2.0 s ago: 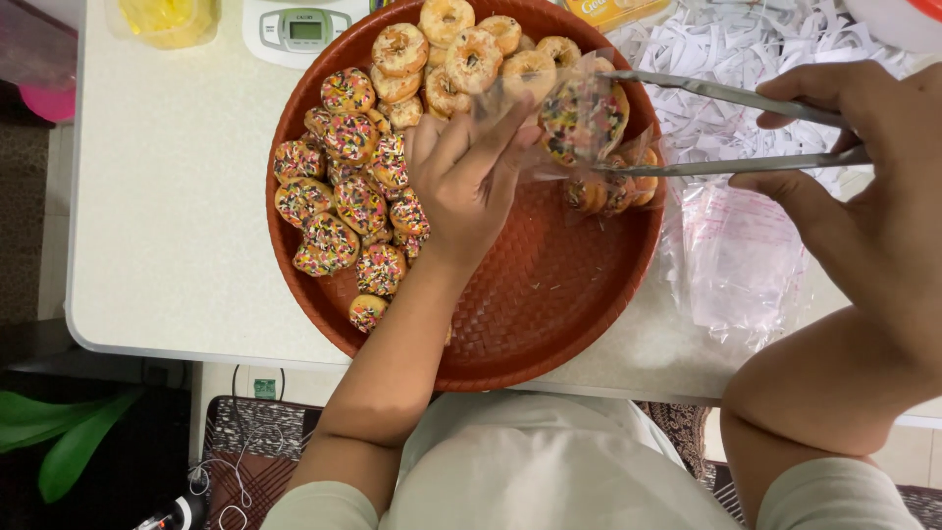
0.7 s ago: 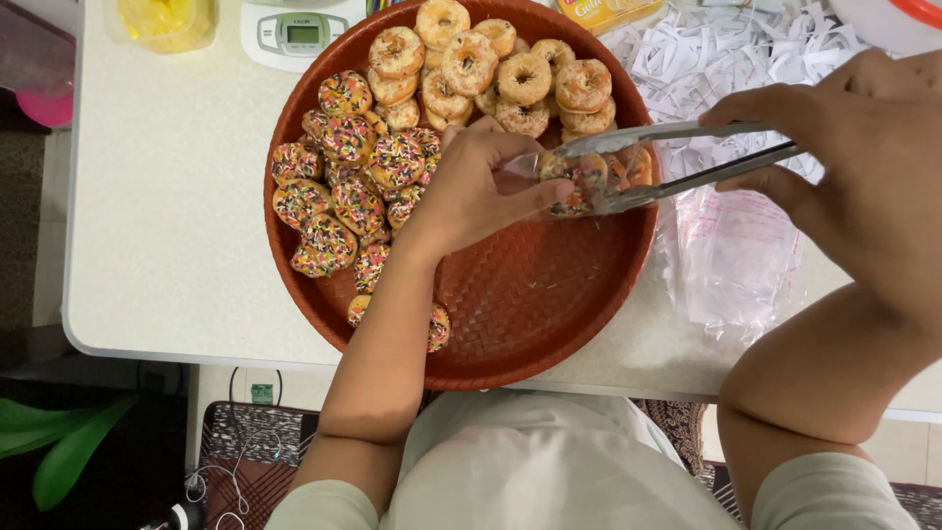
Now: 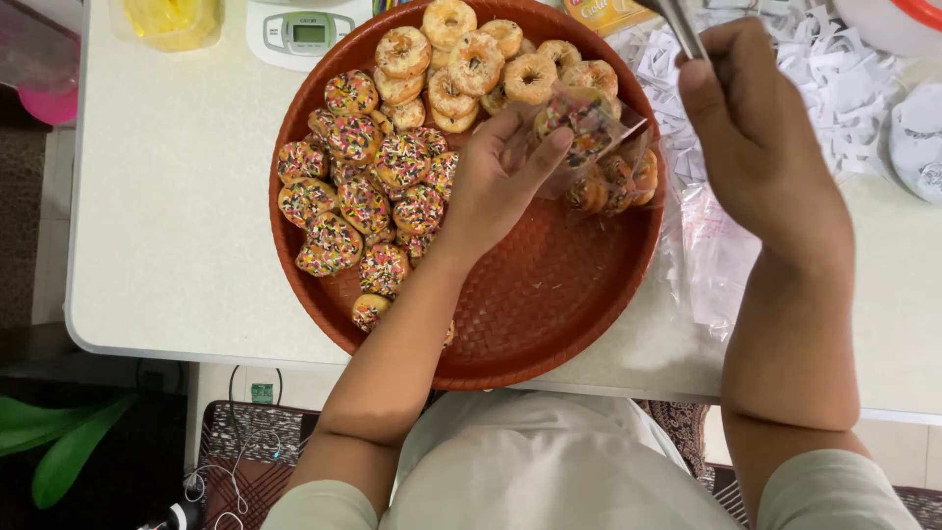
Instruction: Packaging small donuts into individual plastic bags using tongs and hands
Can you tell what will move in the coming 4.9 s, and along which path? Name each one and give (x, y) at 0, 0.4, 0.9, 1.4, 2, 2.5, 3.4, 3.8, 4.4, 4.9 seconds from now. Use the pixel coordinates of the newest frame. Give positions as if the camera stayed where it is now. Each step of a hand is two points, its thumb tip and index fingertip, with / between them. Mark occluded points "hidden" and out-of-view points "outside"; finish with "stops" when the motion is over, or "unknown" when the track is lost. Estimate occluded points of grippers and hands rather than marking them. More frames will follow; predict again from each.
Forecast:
metal tongs: (674, 18) (628, 79) (613, 107) (601, 102) (793, 63) (801, 69) (845, 65) (865, 69) (879, 74) (873, 73)
sprinkled mini donut: (574, 127) (581, 135) (575, 165) (570, 183) (539, 177) (553, 190) (553, 183) (541, 198) (613, 256) (614, 252)
small clear plastic bag: (583, 135) (587, 144) (579, 169) (579, 175) (548, 168) (556, 182) (557, 182) (544, 193) (621, 253) (621, 253)
left hand: (563, 135)/(561, 133) (572, 145)/(574, 135) (574, 150)/(578, 149) (573, 150)/(581, 156) (543, 146)/(552, 165) (555, 160)/(569, 162) (543, 181)/(556, 152) (533, 174)/(541, 180) (615, 231)/(628, 229) (602, 268)/(592, 256)
right hand: (689, 68)/(696, 78) (623, 126)/(634, 105) (665, 142)/(633, 122) (653, 149)/(633, 148) (725, 81)/(733, 77) (744, 82)/(764, 75) (789, 76)/(808, 69) (806, 74)/(822, 82) (818, 70)/(829, 82) (811, 75)/(821, 86)

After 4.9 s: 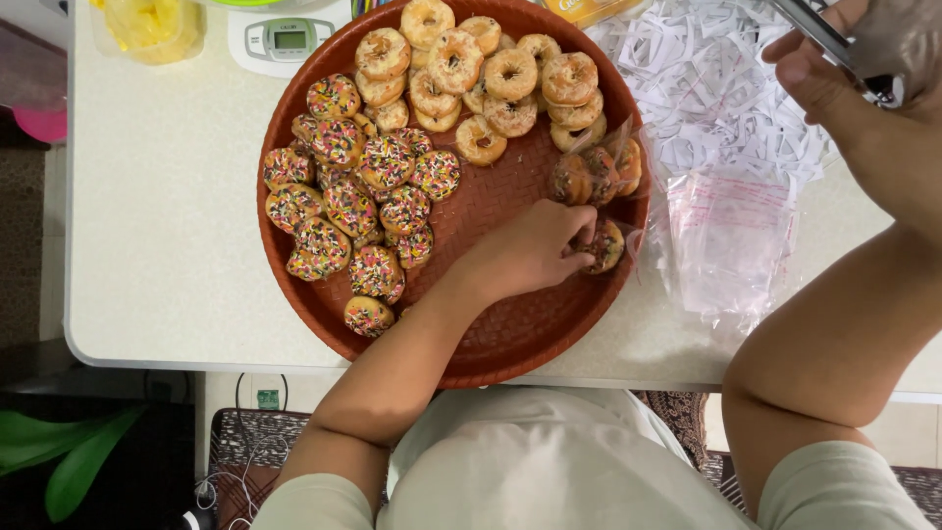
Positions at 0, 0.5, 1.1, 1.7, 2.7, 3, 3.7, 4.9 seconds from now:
metal tongs: (846, 52) (837, 44) (811, 37) (629, 83) (624, 102) (581, 194) (580, 185) (563, 181)
left hand: (590, 261)/(581, 249) (608, 257)/(601, 232) (606, 262)/(582, 249) (590, 285)/(519, 167) (593, 258)/(535, 154) (570, 237)/(563, 184) (574, 239)/(549, 177) (591, 227)/(568, 170)
right hand: (785, 57)/(796, 67) (781, 59)/(800, 54) (772, 65)/(794, 54) (656, 143)/(688, 113) (655, 163)/(691, 121) (636, 228)/(637, 201) (628, 220)/(614, 208) (600, 222)/(605, 210)

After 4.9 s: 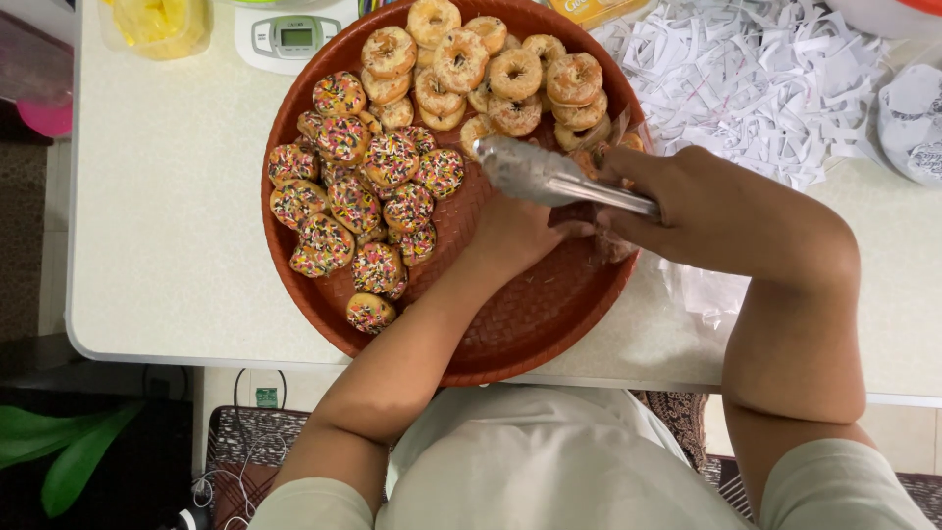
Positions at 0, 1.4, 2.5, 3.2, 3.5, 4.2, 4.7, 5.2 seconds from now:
metal tongs: (567, 180) (605, 183) (746, 130) (797, 91) (801, 85) (754, 43) (884, 9) (596, 74)
small clear plastic bag: hidden hidden (722, 221) (734, 185) (716, 170) (700, 137) (751, 22) (582, 193)
left hand: (593, 227)/(571, 170) (595, 241)/(569, 175) (522, 144)/(512, 163) (530, 146)/(522, 153) (555, 154)/(537, 167) (567, 163)/(542, 176) (562, 164)/(534, 179) (516, 186)/(556, 192)
right hand: (603, 221)/(608, 209) (669, 209)/(655, 192) (747, 191)/(763, 177) (790, 143)/(816, 141) (763, 138)/(777, 138) (719, 114)/(761, 99) (790, 3)/(807, 17) (580, 162)/(581, 112)

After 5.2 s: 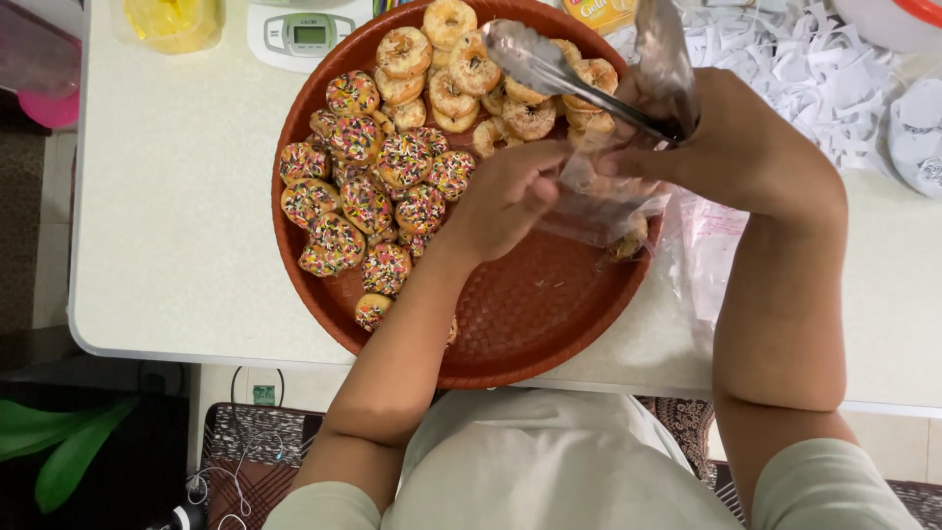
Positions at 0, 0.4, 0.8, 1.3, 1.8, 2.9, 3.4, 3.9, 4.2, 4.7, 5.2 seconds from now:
metal tongs: (618, 81) (757, 52) (741, 57) (622, 98) (631, 66) (709, 65) (650, 144) (624, 167) (618, 183) (637, 193) (629, 207)
small clear plastic bag: (601, 199) (590, 150) (595, 172) (591, 199) (598, 181) (590, 151) (589, 159) (597, 170) (592, 181) (596, 191) (589, 199)
left hand: (540, 191)/(572, 196) (587, 167)/(606, 191) (590, 183)/(613, 207) (592, 188)/(600, 216) (588, 169)/(571, 198) (573, 167)/(553, 165) (578, 176)/(556, 169) (593, 195)/(587, 165) (592, 199)/(580, 158) (581, 181)/(557, 190) (577, 176)/(547, 180)
right hand: (599, 168)/(600, 118) (692, 89)/(729, 102) (682, 144)/(720, 103) (624, 157)/(645, 130) (629, 139)/(677, 121) (743, 86)/(727, 71) (690, 142)/(694, 111) (657, 172)/(645, 131) (653, 189)/(625, 154) (675, 202)/(650, 173) (669, 210)/(643, 194)

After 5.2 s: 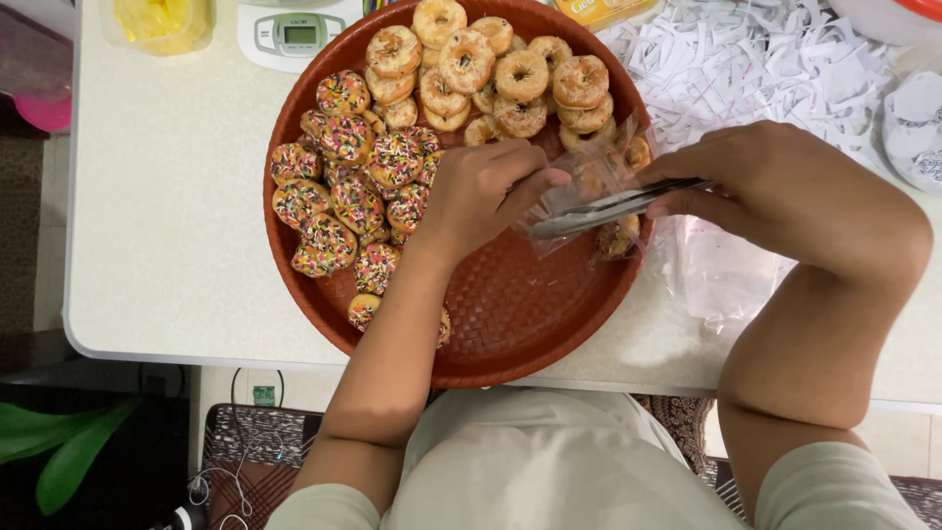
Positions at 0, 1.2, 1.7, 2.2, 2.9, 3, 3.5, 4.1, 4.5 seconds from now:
metal tongs: (618, 206) (610, 203) (609, 207) (631, 168) (632, 145) (632, 148) (642, 151) (637, 79) (449, 163)
small clear plastic bag: (577, 199) (576, 202) (564, 215) (583, 179) (572, 147) (576, 152) (580, 163) (391, 59) (318, 71)
left hand: (565, 175)/(536, 179) (578, 195)/(549, 205) (580, 190)/(535, 185) (572, 189)/(569, 158) (565, 173)/(553, 149) (568, 179)/(552, 151) (563, 172)/(567, 142) (371, 92)/(357, 81) (278, 90)/(277, 76)
right hand: (657, 209)/(632, 192) (641, 202)/(614, 188) (642, 206)/(616, 188) (662, 171)/(649, 146) (672, 149)/(654, 116) (670, 151)/(655, 116) (674, 153)/(660, 141) (653, 116)/(666, 65) (473, 187)/(483, 134)

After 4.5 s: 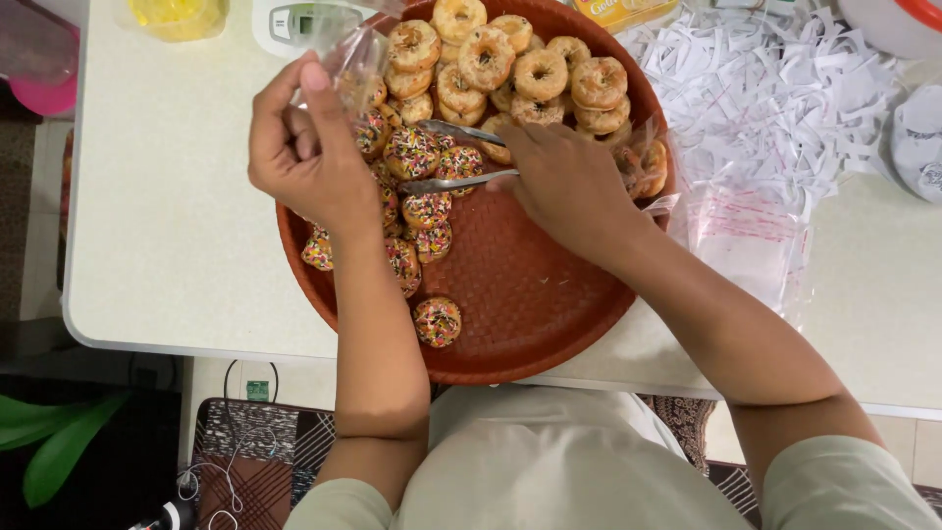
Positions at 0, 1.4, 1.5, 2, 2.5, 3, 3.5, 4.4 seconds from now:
metal tongs: (468, 158) (604, 192) (668, 174) (761, 120) (738, 130) (731, 129) (712, 134) (692, 168)
small clear plastic bag: (350, 59) (522, 104) (524, 99) (550, 114) (555, 120) (561, 128) (560, 132) (576, 183)
sprinkled mini donut: (461, 166) (538, 193) (575, 175) (632, 90) (611, 113) (617, 114) (607, 124) (606, 179)
left hand: (310, 76)/(307, 63) (490, 97)/(490, 74) (492, 98)/(492, 75) (524, 117)/(521, 91) (535, 123)/(535, 97) (570, 142)/(558, 107) (572, 141)/(557, 104) (581, 181)/(544, 179)
right hand: (492, 183)/(504, 130) (637, 212)/(626, 162) (700, 191)/(681, 145) (791, 160)/(799, 97) (764, 170)/(768, 105) (756, 169)/(762, 97) (739, 173)/(746, 95) (727, 189)/(713, 131)

